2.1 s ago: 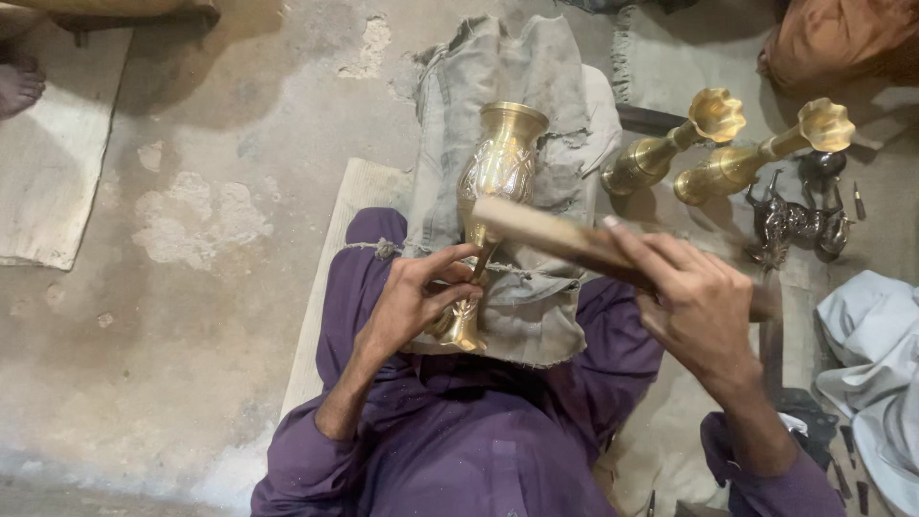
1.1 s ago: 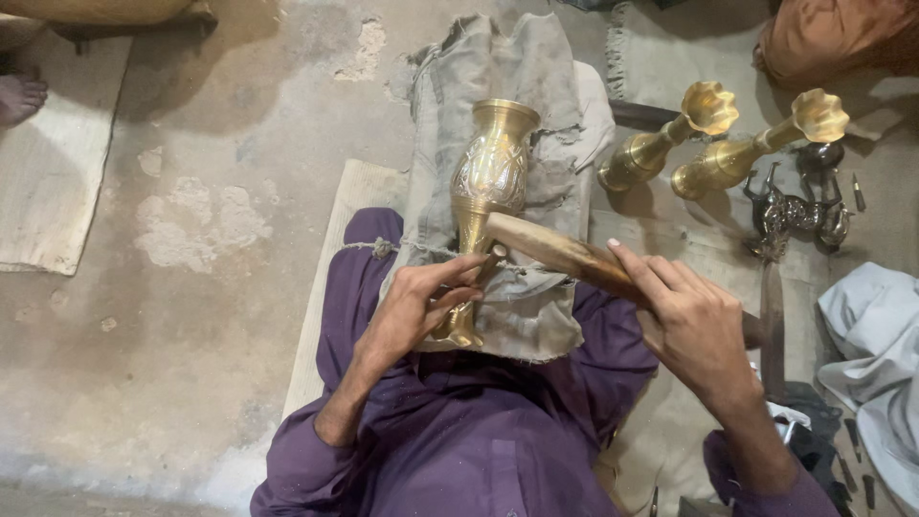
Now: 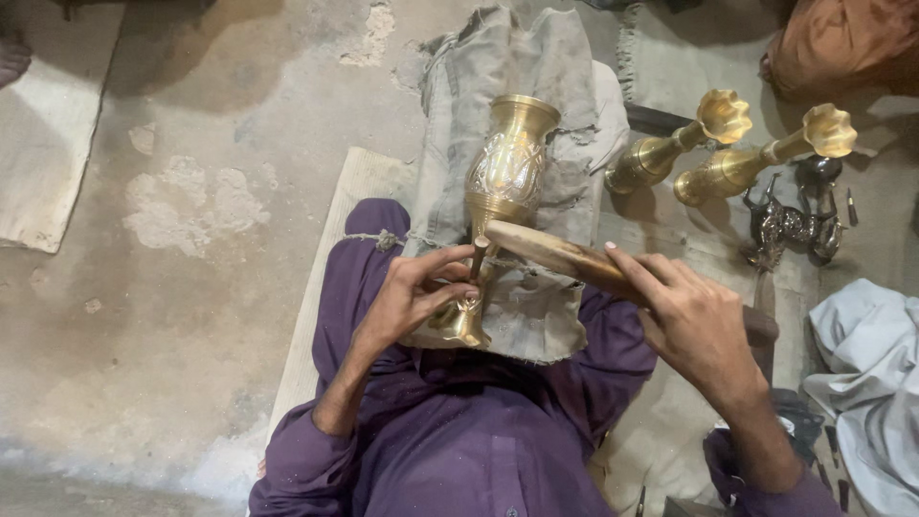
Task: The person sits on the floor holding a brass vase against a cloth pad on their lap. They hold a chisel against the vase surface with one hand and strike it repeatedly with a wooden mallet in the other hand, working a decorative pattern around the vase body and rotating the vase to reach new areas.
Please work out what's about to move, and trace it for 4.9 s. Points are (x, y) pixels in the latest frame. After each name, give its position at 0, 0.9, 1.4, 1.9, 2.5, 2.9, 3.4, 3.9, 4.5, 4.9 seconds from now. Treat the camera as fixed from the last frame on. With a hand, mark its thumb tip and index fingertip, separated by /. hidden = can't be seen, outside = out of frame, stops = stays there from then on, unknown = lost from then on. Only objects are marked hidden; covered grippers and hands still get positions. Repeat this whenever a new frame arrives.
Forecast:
small metal chisel: (475, 264) (493, 269) (503, 267) (504, 270) (505, 273) (506, 275) (509, 279) stops
long wooden mallet stick: (625, 277) (670, 278) (630, 290) (633, 284) (670, 273) (646, 286) (651, 288) (661, 293) (664, 302) (669, 312)
left hand: (469, 293)/(475, 248) (478, 293)/(497, 253) (488, 291)/(507, 251) (489, 294)/(507, 252) (487, 297)/(507, 255) (485, 297)/(509, 258) (489, 300)/(513, 261) (490, 302)/(516, 266) stops
right hand: (646, 308)/(612, 246) (569, 329)/(573, 300) (647, 329)/(632, 266) (671, 327)/(649, 257) (670, 324)/(693, 252) (677, 314)/(666, 259) (683, 313)/(667, 252) (684, 311)/(680, 257) (681, 328)/(671, 270) (677, 321)/(681, 264)

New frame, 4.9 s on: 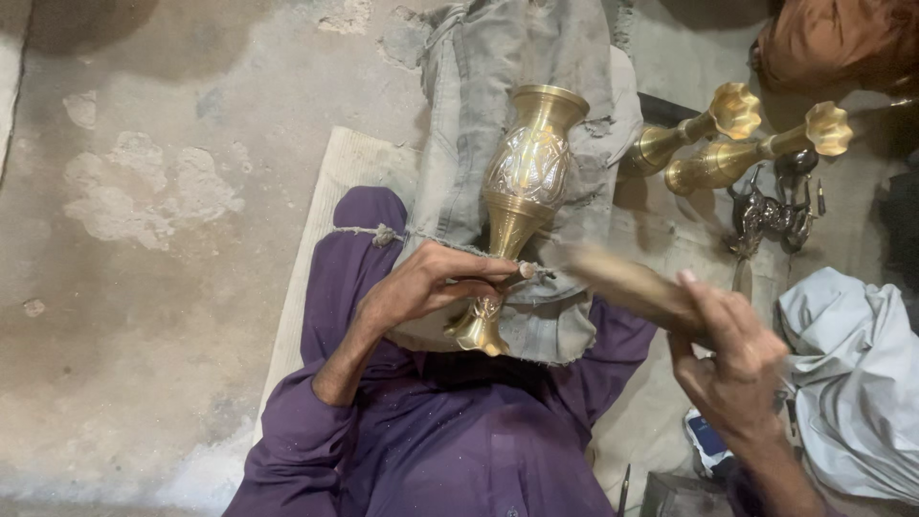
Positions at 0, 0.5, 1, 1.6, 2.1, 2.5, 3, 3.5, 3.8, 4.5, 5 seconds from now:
engraved brass vase: (521, 195) (521, 195) (521, 195) (521, 195) (521, 195) (521, 195) (506, 188) (499, 187) stops
small metal chisel: (511, 279) (512, 272) (512, 279) (512, 278) (475, 260) (411, 243) (424, 234) (441, 242) (475, 249) (499, 262) (493, 260)
long wooden mallet stick: (669, 306) (633, 284) (622, 300) (676, 317) (621, 294) (473, 323) (493, 294) (676, 315) (632, 260) (630, 269) (664, 266)
left hand: (490, 297)/(517, 264) (494, 296)/(522, 252) (495, 298)/(533, 271) (492, 296)/(523, 266) (470, 279)/(488, 254) (435, 266)/(410, 228) (453, 265)/(429, 228) (455, 273)/(438, 219) (473, 280)/(476, 227) (486, 285)/(505, 245) (480, 284)/(498, 241)
right hand: (674, 313)/(686, 261) (654, 317)/(643, 258) (648, 319)/(643, 286) (649, 316)/(680, 283) (644, 329)/(643, 282) (491, 353)/(505, 319) (498, 329)/(510, 305) (555, 319)/(578, 307) (557, 319)/(573, 298) (630, 309)/(634, 248) (645, 299)/(682, 239)

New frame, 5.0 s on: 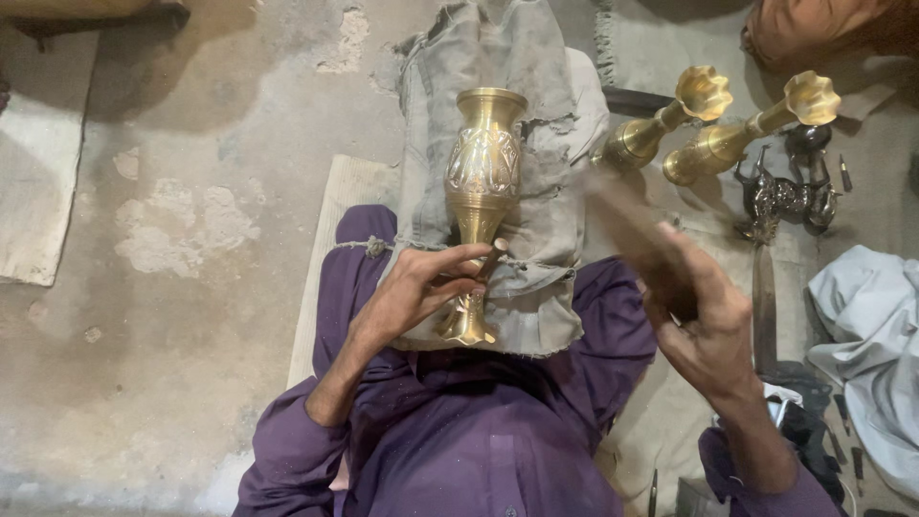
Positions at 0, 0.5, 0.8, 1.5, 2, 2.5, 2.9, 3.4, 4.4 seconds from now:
engraved brass vase: (481, 192) (481, 192) (481, 192) (481, 191) (501, 197) (494, 199) stops
small metal chisel: (488, 264) (489, 264) (484, 265) (413, 253) (417, 246) (426, 247) (448, 239) stops
long wooden mallet stick: (653, 254) (638, 259) (669, 286) (487, 306) (508, 278) (668, 268) (609, 213) (604, 197) (586, 177)
left hand: (478, 289)/(492, 246) (480, 288)/(495, 244) (477, 283)/(487, 241) (445, 269)/(412, 237) (445, 265)/(416, 233) (446, 275)/(419, 237) (461, 268)/(441, 227) stops
right hand: (641, 290)/(665, 224) (666, 293)/(658, 227) (683, 300)/(638, 239) (498, 343)/(512, 316) (493, 338)/(500, 294) (572, 297)/(594, 280) (574, 290)/(584, 262) (616, 235)/(599, 166) (612, 198)/(563, 150)

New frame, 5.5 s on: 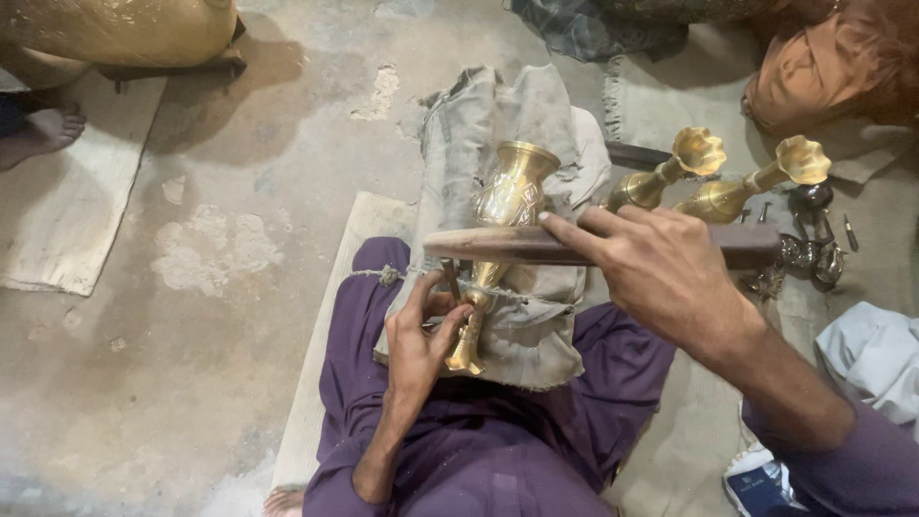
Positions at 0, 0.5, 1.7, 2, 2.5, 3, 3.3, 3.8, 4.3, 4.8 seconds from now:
small metal chisel: (454, 283) (452, 285) (451, 292) (449, 293) (449, 294) (455, 307) (451, 304) (458, 311) stops
long wooden mallet stick: (603, 246) (592, 252) (576, 255) (608, 271) (601, 271) (593, 288) (593, 284) (594, 295) (604, 301) (606, 305)
left hand: (469, 307)/(444, 274) (461, 310)/(446, 275) (463, 316)/(443, 280) (463, 317)/(447, 282) (463, 315)/(444, 282) (466, 323)/(451, 292) (463, 323)/(444, 290) (463, 329)/(451, 299) stops
right hand: (603, 244)/(550, 214) (597, 253)/(543, 218) (609, 286)/(575, 217) (616, 276)/(560, 230) (604, 279)/(553, 233) (601, 291)/(555, 245) (597, 300)/(555, 244) (608, 311)/(568, 261) (614, 314)/(578, 264) (625, 326)/(589, 272)

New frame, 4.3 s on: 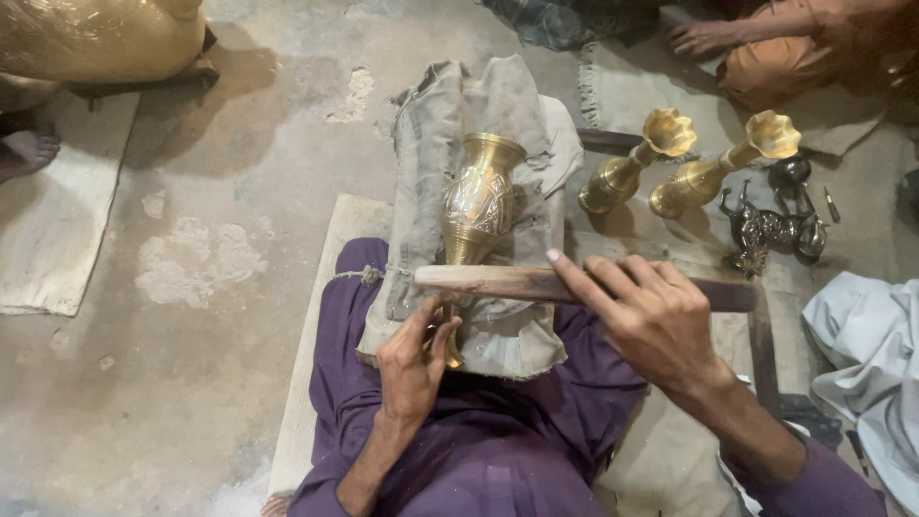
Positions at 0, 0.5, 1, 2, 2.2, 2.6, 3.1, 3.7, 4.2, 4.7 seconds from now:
small metal chisel: (447, 310) (449, 308) (374, 295) (395, 287) (408, 293) (438, 297) (440, 298) (435, 303) stops
long wooden mallet stick: (586, 287) (590, 291) (536, 317) (547, 307) (649, 309) (558, 241) (492, 249) (521, 247) (542, 253) (570, 264)
left hand: (450, 325)/(435, 295) (453, 323)/(441, 294) (402, 302)/(368, 289) (420, 295)/(388, 273) (433, 309)/(404, 282) (459, 320)/(432, 285) (461, 318)/(431, 286) (459, 317)/(428, 290) (460, 323)/(430, 292) (456, 324)/(423, 286)
right hand: (598, 299)/(557, 251) (611, 311)/(570, 259) (529, 361)/(537, 321) (527, 351)/(536, 319) (549, 336)/(567, 318) (563, 314)/(571, 260) (524, 278)/(487, 216) (529, 259)/(477, 213) (545, 258)/(486, 221) (560, 272)/(501, 228)

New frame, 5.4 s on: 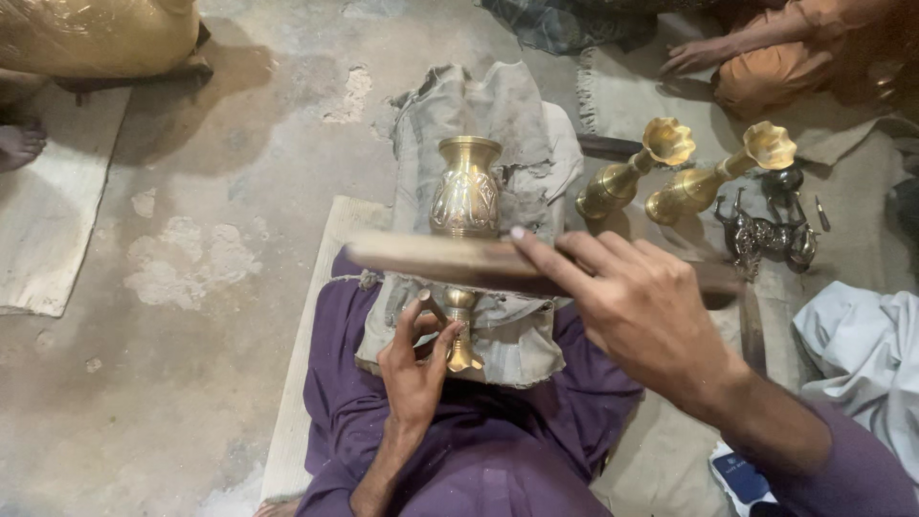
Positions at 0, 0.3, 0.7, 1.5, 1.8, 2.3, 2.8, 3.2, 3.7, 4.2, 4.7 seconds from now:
small metal chisel: (437, 312) (443, 313) (442, 313) (444, 312) (449, 313) (450, 313) (456, 309) (459, 303) (405, 302) (418, 267) (429, 273)
long wooden mallet stick: (543, 269) (589, 283) (573, 281) (599, 289) (579, 285) (595, 293) (596, 293) (624, 302) (526, 347) (510, 296) (526, 269)
left hand: (454, 328)/(426, 294) (461, 329)/(430, 293) (459, 330)/(432, 297) (459, 328)/(432, 295) (458, 329)/(438, 298) (459, 329)/(443, 296) (463, 327)/(448, 296) (461, 326)/(449, 293) (424, 328)/(409, 292) (434, 294)/(424, 256) (436, 297)/(432, 255)
right hand: (572, 281)/(518, 237) (587, 294)/(531, 241) (602, 301)/(546, 245) (620, 304)/(565, 255) (617, 306)/(568, 251) (622, 312)/(573, 260) (625, 323)/(585, 263) (646, 327)/(600, 272) (533, 408)/(499, 340) (529, 355)/(475, 291) (530, 320)/(499, 277)

